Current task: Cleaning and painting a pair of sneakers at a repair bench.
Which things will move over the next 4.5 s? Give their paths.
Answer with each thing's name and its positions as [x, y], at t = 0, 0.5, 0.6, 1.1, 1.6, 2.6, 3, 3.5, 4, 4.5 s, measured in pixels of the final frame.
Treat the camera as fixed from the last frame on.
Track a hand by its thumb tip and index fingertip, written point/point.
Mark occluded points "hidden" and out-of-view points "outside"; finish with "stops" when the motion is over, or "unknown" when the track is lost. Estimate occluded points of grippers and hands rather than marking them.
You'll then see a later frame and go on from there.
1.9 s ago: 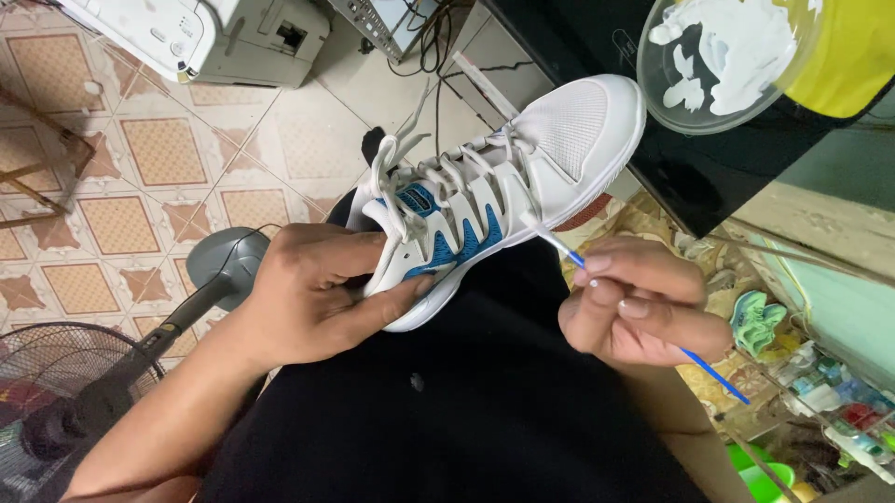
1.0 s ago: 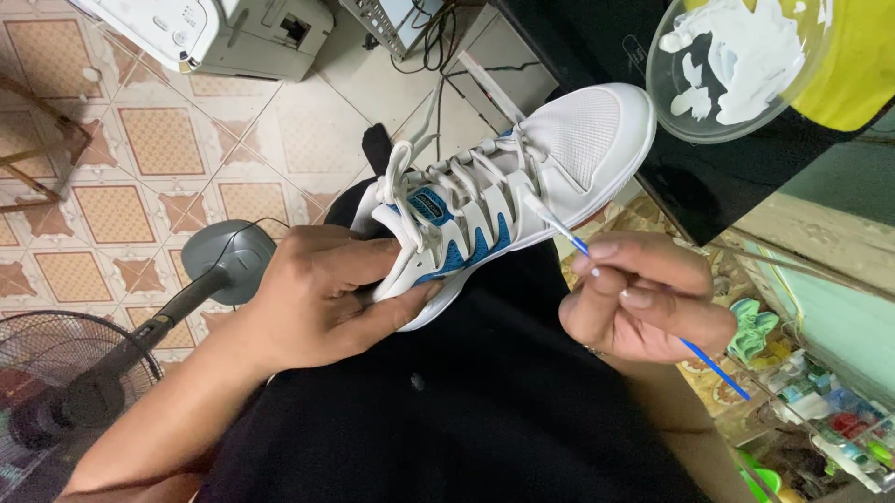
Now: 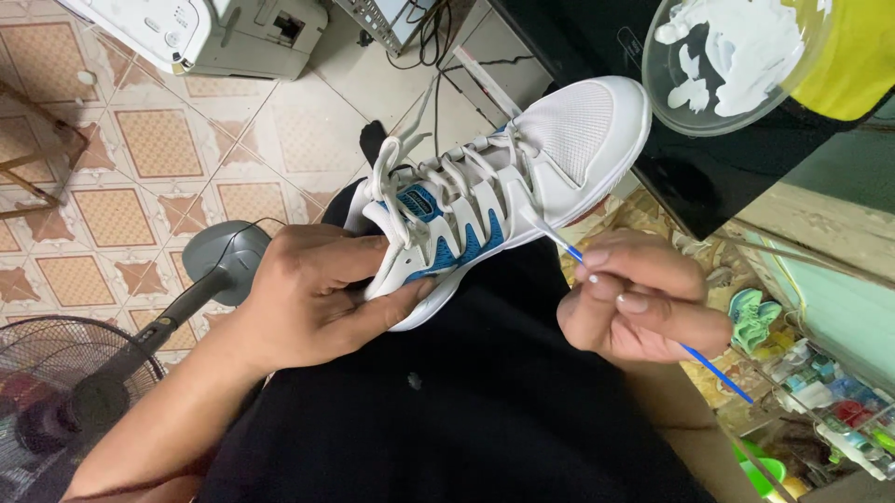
blue-handled paintbrush: [638, 306] [622, 299] [633, 308] [621, 296] [616, 299] [626, 309] [613, 297] [642, 287] [646, 307] [652, 304]
left hand: [415, 290]/[416, 268] [411, 282]/[406, 270] [410, 281]/[406, 268] [408, 277]/[408, 266] [407, 275]/[406, 264] stops
right hand: [596, 267]/[645, 288] [588, 269]/[638, 290] [587, 270]/[634, 292] [584, 273]/[638, 297] [577, 275]/[632, 293] [577, 276]/[627, 292] [569, 277]/[621, 286] [591, 255]/[644, 269] [605, 265]/[657, 284] [599, 266]/[653, 285]

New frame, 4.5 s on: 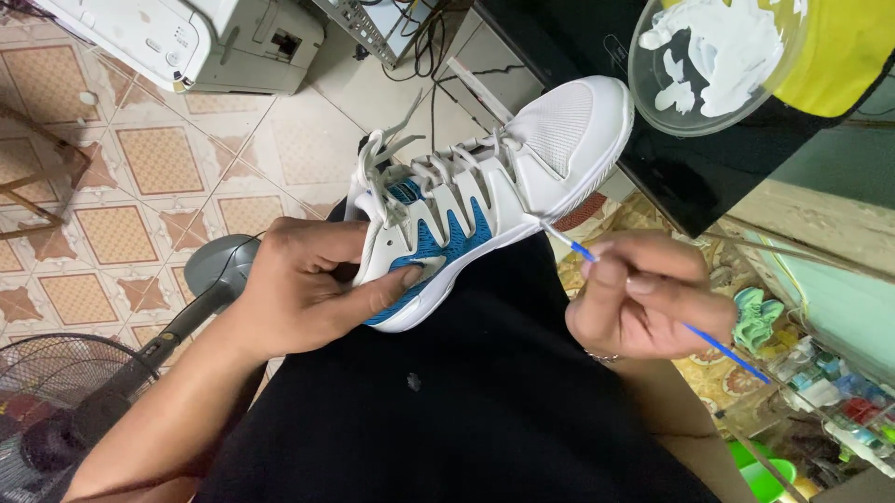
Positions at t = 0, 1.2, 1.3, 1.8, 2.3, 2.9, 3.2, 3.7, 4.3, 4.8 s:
white and blue sneaker: [485, 194] [479, 196] [480, 195] [467, 201] [459, 201] [487, 204] stops
blue-handled paintbrush: [647, 298] [617, 310] [620, 310] [816, 213] [817, 158] [754, 269] [670, 281] [663, 277] [661, 273] [655, 264]
left hand: [405, 275]/[403, 264] [400, 266]/[403, 258] [400, 266]/[402, 257] [394, 260]/[398, 254] [389, 258]/[389, 256] [410, 265]/[400, 263] [416, 275]/[399, 273] [419, 278]/[389, 282] [420, 282]/[401, 281] [419, 286]/[393, 285]
right hand: [595, 263]/[648, 279] [567, 266]/[618, 288] [567, 265]/[621, 288] [807, 193]/[838, 213] [794, 117]/[828, 136] [751, 226]/[777, 258] [638, 231]/[683, 265] [630, 230]/[676, 264] [613, 216]/[664, 248] [614, 214]/[664, 248]

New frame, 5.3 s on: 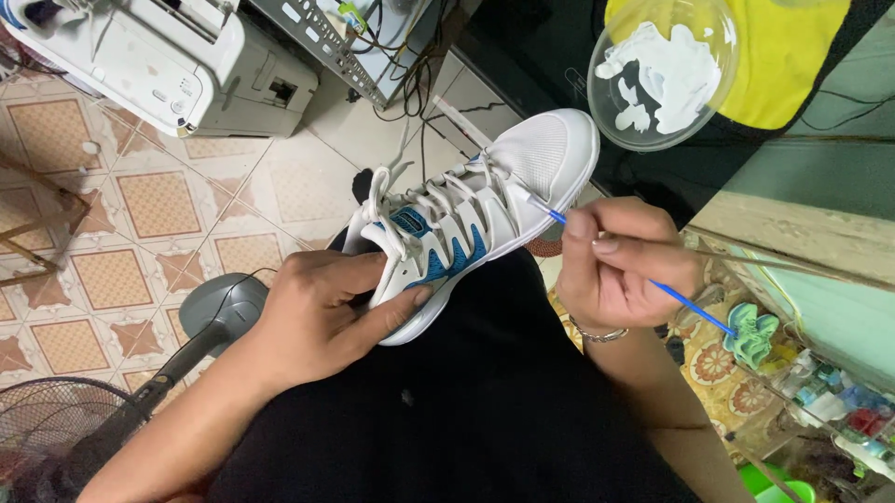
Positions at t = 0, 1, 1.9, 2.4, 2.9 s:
blue-handled paintbrush: [624, 260] [638, 281] [639, 286] [636, 282] [655, 283]
right hand: [581, 217]/[626, 243] [598, 237]/[640, 260] [592, 231]/[633, 258] [593, 246]/[639, 266] [608, 237]/[655, 262]

